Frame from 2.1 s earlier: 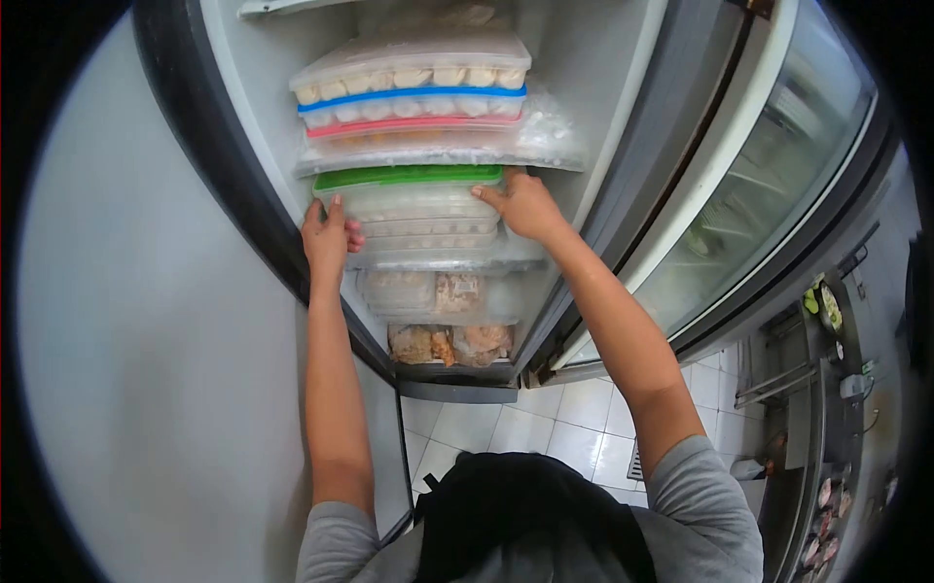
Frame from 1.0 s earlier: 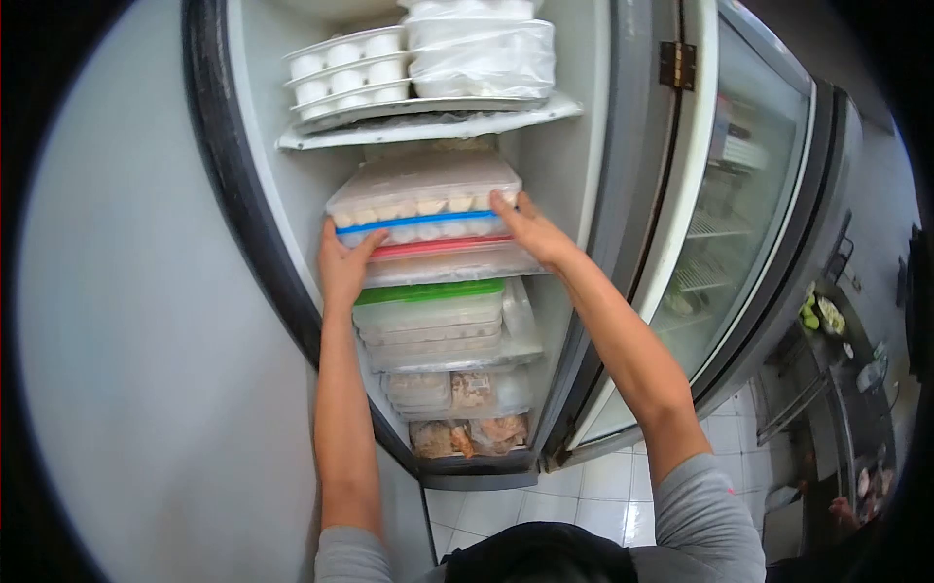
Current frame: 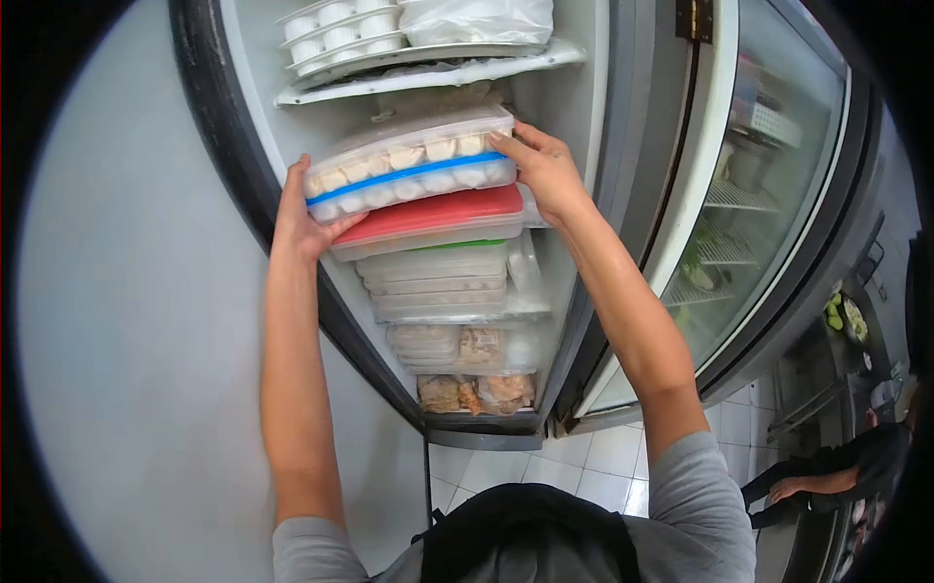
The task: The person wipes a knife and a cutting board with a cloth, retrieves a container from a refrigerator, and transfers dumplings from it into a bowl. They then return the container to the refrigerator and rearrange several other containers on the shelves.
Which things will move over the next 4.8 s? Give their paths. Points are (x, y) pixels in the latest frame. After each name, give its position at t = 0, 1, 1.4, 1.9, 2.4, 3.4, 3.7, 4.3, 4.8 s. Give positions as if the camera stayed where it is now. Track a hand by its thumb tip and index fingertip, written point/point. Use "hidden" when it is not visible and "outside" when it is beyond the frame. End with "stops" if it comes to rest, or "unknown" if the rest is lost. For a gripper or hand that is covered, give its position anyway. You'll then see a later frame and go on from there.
red-lidded plastic container: (429, 224) (429, 224) (464, 209) (488, 225) (517, 367) (522, 430) (520, 419) (419, 174) (418, 140)
stacked white- and blue-lidded dumpling containers: (410, 163) (400, 171) (413, 158) (416, 158) (415, 168) (442, 164) (427, 191) stops
left hand: (305, 146)/(333, 164) (384, 121)/(376, 145) (392, 122)/(397, 132) (381, 129)/(380, 145) (404, 131)/(395, 151) (435, 181)/(411, 153) (286, 419)/(285, 326) (312, 220)/(298, 196) (358, 157)/(325, 149)
right hand: (493, 132)/(492, 124) (533, 145)/(517, 134) (521, 192)/(491, 222) (528, 230)/(505, 230) (594, 414)/(575, 389) (637, 454)/(597, 425) (666, 444)/(615, 410) (528, 136)/(499, 153) (486, 119)/(506, 139)

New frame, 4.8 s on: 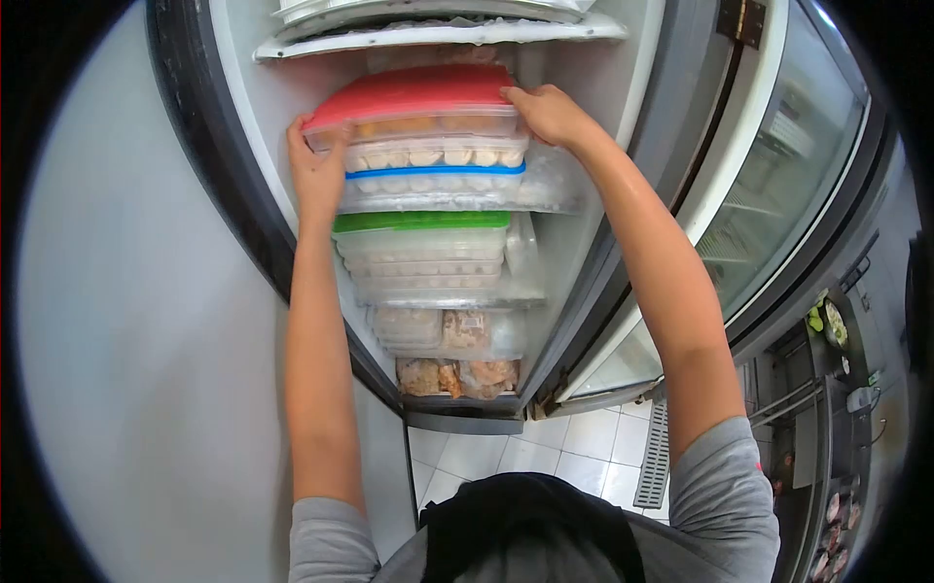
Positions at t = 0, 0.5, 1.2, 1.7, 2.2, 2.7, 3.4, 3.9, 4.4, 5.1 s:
stack of containers with green lid on top: (423, 248) (423, 248) (423, 248) (422, 245) (435, 269) (440, 267) (455, 285) (441, 278) (434, 280) (398, 278)
clear plastic container with label: (429, 293) (429, 293) (429, 293) (431, 294) (442, 343) (450, 343) hidden hidden hidden (509, 309)
left hand: (348, 120)/(309, 110) (356, 155)/(301, 131) (364, 288)/(344, 278) (388, 276)/(363, 263) (384, 330)/(365, 310) (385, 342)/(373, 327) (380, 353)/(388, 335) (363, 341)/(380, 328) (353, 347)/(380, 324) (443, 333)/(470, 341)
right hand: (502, 86)/(518, 110) (528, 98)/(522, 111) (500, 276)/(501, 266) (476, 282)/(485, 260) (513, 316)/(514, 295) (513, 315)/(523, 303) (526, 321)/(524, 303) (516, 314)/(515, 300) (519, 333)/(518, 312) (507, 304)/(506, 309)

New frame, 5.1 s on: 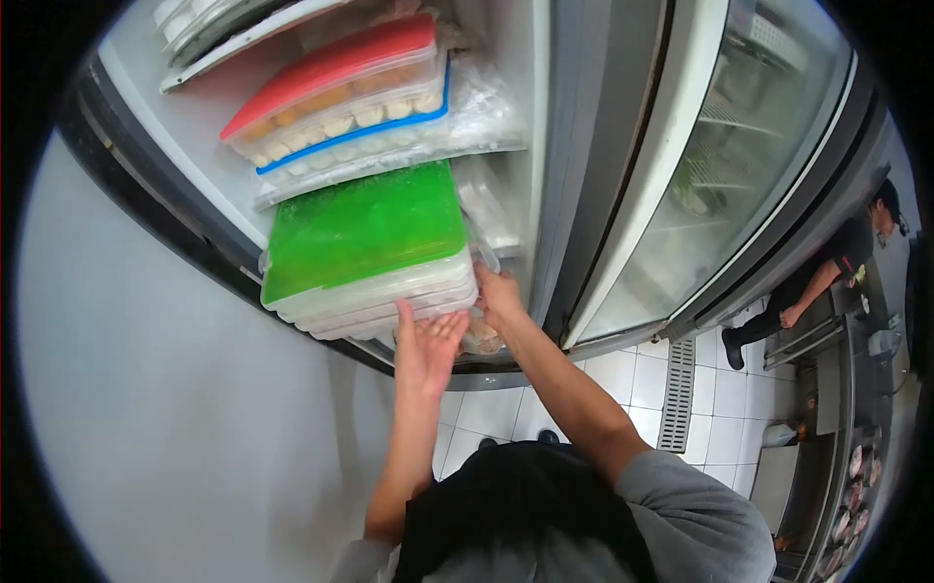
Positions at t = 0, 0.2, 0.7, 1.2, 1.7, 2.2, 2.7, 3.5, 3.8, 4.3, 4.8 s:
stack of containers with green lid on top: (371, 248) (373, 244) (393, 238) (400, 211) (401, 205) (421, 340) stops
clear plastic container with label: (483, 262) (478, 266) (430, 314) (427, 307) (442, 319) (464, 365) (472, 373) (419, 297) (406, 289) (418, 292) (428, 333)
left hand: (394, 304)/(437, 304) (396, 289)/(432, 299) (408, 268)/(436, 278) (387, 214)/(419, 237) (363, 197)/(389, 235) (348, 269)/(360, 276) (388, 463)/(376, 409) (343, 327)/(341, 308) (344, 307)/(345, 298) (373, 324)/(346, 311) (367, 394)/(354, 375)
right hand: (476, 258)/(479, 264) (472, 263)/(474, 260) (445, 326)/(451, 315) (465, 350)/(467, 344) (519, 353)/(512, 348) (557, 388)/(538, 374) (567, 394)/(544, 368) (485, 276)/(474, 278) (465, 272)/(495, 259) (475, 305)/(495, 253) (526, 341)/(523, 308)

